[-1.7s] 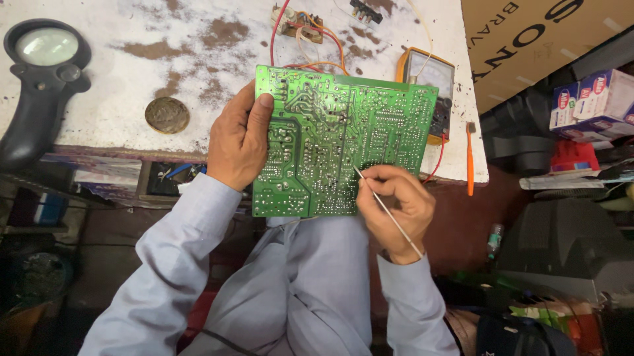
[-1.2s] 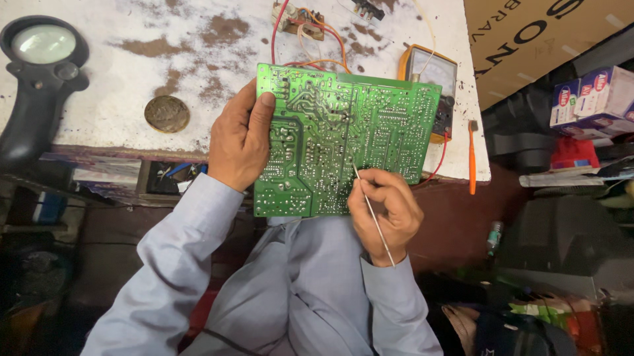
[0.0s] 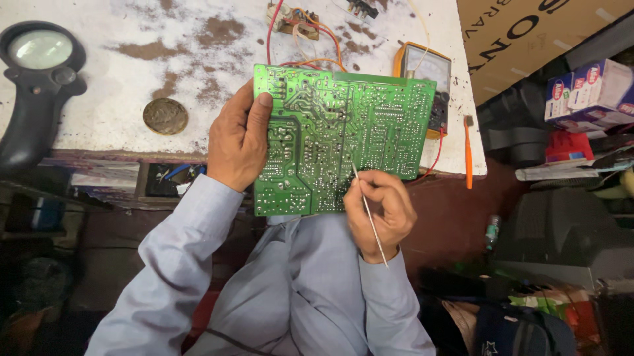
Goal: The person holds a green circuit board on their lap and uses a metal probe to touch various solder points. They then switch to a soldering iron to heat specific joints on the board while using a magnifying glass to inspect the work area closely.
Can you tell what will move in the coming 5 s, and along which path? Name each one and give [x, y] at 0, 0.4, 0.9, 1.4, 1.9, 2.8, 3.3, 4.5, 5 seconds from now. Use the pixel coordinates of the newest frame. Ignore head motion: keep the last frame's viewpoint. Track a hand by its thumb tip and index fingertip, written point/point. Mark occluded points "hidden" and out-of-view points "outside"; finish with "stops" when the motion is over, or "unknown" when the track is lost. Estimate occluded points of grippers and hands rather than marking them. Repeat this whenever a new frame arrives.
thin metal probe: [369, 215] [372, 218] [374, 216] [372, 217] [368, 221] [363, 224] [363, 222] [367, 249] [376, 225]
right hand: [352, 182]/[364, 190] [356, 183]/[368, 193] [358, 183]/[367, 189] [358, 181]/[368, 192] [352, 185]/[363, 193] [348, 187]/[359, 196] [348, 186]/[358, 193] [350, 214]/[359, 218] [360, 189]/[370, 195]

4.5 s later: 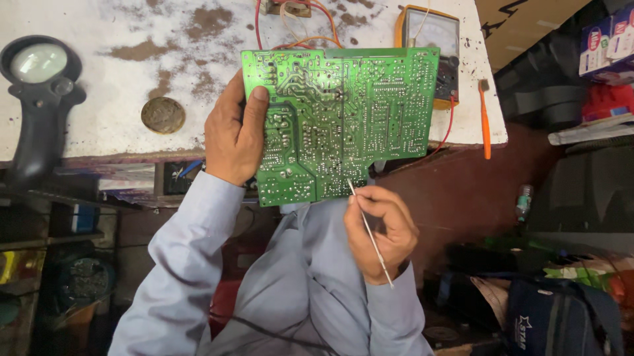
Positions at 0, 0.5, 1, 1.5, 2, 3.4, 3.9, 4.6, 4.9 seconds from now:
thin metal probe: [371, 233] [378, 208] [370, 199] [371, 196] [372, 197] [384, 174] [402, 142] stops
right hand: [351, 199]/[360, 202] [358, 172]/[369, 177] [351, 164]/[363, 168] [352, 162]/[362, 167] [354, 161]/[364, 168] [355, 143]/[358, 144] [360, 135]/[364, 134] [360, 132]/[366, 133] [361, 130]/[369, 131]

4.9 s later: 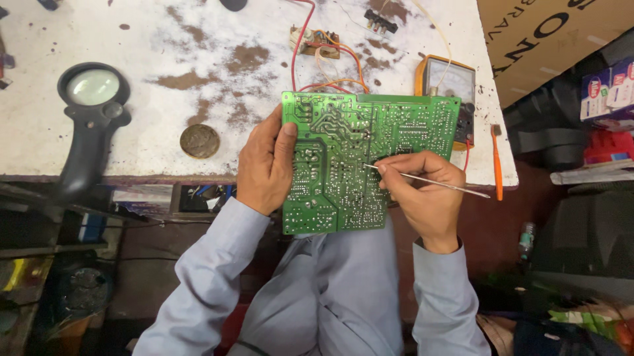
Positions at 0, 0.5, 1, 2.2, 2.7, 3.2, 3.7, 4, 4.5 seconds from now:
thin metal probe: [427, 181] [422, 182] [423, 181] [390, 238] [381, 236] [374, 253] [371, 258] [365, 256] [369, 239]
right hand: [384, 167]/[392, 169] [381, 168]/[387, 171] [381, 168]/[387, 171] [359, 209]/[367, 211] [352, 212]/[354, 210] [348, 227]/[355, 220] [347, 231]/[353, 226] [343, 230]/[351, 224] [346, 209]/[359, 209]

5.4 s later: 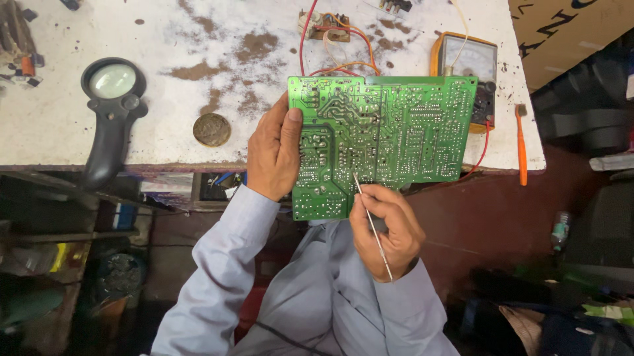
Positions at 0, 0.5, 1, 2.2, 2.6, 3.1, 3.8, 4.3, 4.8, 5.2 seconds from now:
thin metal probe: [373, 228] [366, 219] [373, 227] [387, 258] [394, 265] [390, 266] [385, 271] [382, 273] [378, 273] [376, 273]
right hand: [355, 198]/[367, 198] [351, 195]/[362, 194] [361, 200]/[372, 203] [369, 228]/[377, 225] [372, 228]/[383, 231] [368, 227]/[379, 228] [367, 229]/[378, 226] [364, 232]/[375, 227] [361, 232]/[370, 228] [360, 233]/[369, 228]

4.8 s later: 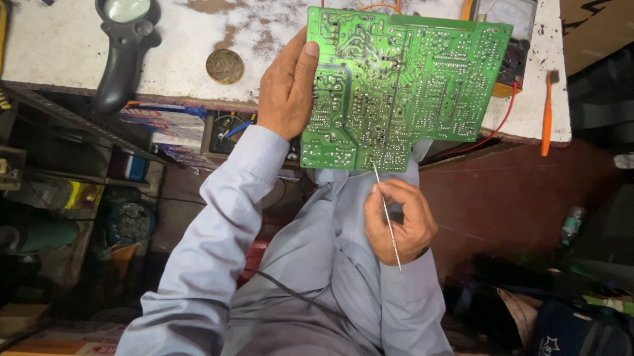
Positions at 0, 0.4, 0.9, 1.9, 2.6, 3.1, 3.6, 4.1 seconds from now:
thin metal probe: [388, 219] [387, 219] [355, 212] [327, 148] [228, 2] [235, 18] stops
yellow soldering iron: [2, 24] [2, 24] [2, 24] [2, 24] [2, 24] outside [59, 63] [410, 132]
left hand: [309, 46]/[313, 25] [309, 46]/[313, 24] [311, 46]/[314, 25] [202, 129]/[187, 105] [130, 59]/[93, 58] outside [56, 146]/[25, 151] [268, 190]/[264, 182]
right hand: [373, 189]/[383, 184] [372, 189]/[382, 184] [340, 187]/[345, 181] [310, 147]/[331, 117] [237, 25]/[237, 14] [220, 150]/[218, 132] [198, 192]/[173, 151] [340, 178]/[359, 143]

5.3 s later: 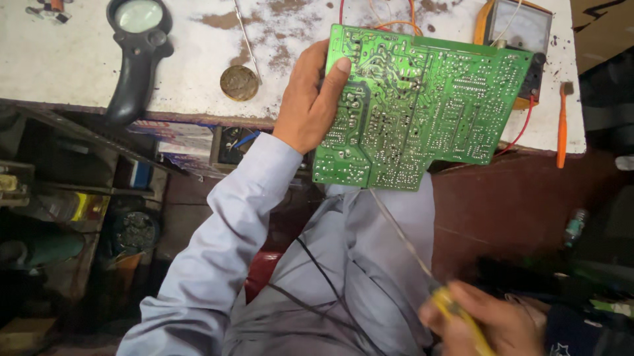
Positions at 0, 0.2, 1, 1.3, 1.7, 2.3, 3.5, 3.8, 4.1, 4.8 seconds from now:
yellow soldering iron: [446, 302] [397, 276] [381, 267] [379, 266] [380, 266] [381, 267] [387, 273] [393, 279] [387, 264] [391, 271]
right hand: [435, 289]/[442, 279] [402, 282]/[407, 271] [382, 270]/[390, 255] [381, 271]/[387, 255] [379, 271]/[385, 254] [381, 271]/[386, 256] [383, 272]/[387, 260] [340, 252]/[344, 240] [351, 245]/[356, 232] [392, 276]/[398, 264]

